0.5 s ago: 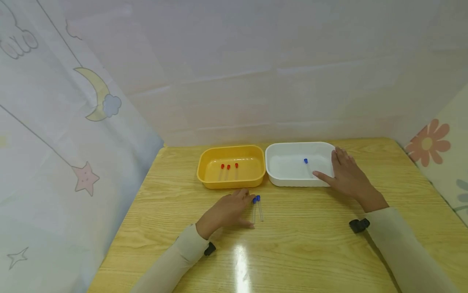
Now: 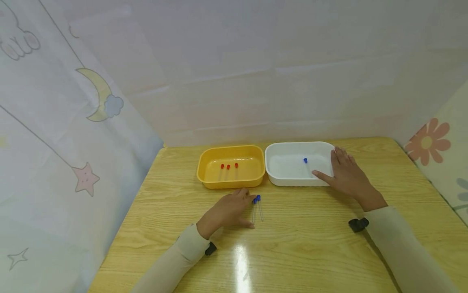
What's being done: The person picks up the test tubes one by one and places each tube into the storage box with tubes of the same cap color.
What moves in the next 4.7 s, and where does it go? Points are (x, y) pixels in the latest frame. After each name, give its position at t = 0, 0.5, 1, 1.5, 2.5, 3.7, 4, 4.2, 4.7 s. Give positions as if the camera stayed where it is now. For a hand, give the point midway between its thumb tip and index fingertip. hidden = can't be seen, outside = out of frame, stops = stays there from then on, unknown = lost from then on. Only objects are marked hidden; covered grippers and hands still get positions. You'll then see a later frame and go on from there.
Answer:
blue-capped test tube: (254, 211) (255, 211) (256, 212) (256, 211) (258, 207) (261, 200) (262, 196) (263, 195) (265, 193)
left hand: (261, 212) (261, 212) (262, 213) (261, 213) (263, 208) (266, 201) (267, 198) (268, 196) (271, 195)

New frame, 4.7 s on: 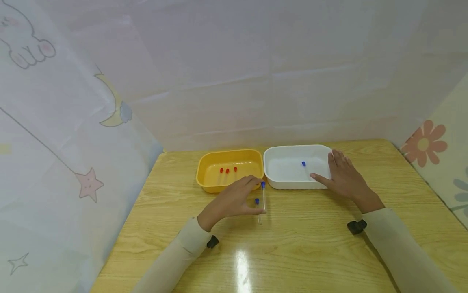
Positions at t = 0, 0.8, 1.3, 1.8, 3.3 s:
blue-capped test tube: (264, 197) (268, 191) (270, 187) (271, 184) hidden
left hand: (270, 198) (274, 193) (276, 189) (277, 186) unknown

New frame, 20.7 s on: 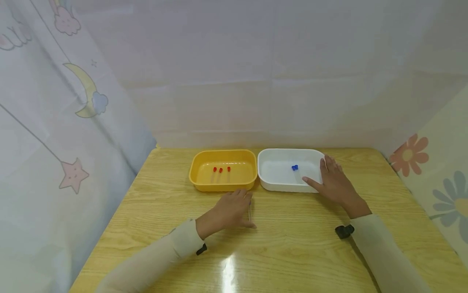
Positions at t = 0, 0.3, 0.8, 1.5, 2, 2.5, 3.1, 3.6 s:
blue-capped test tube: (250, 212) (250, 212) (250, 212) (251, 211) (251, 210) (253, 210) (260, 210) (265, 209)

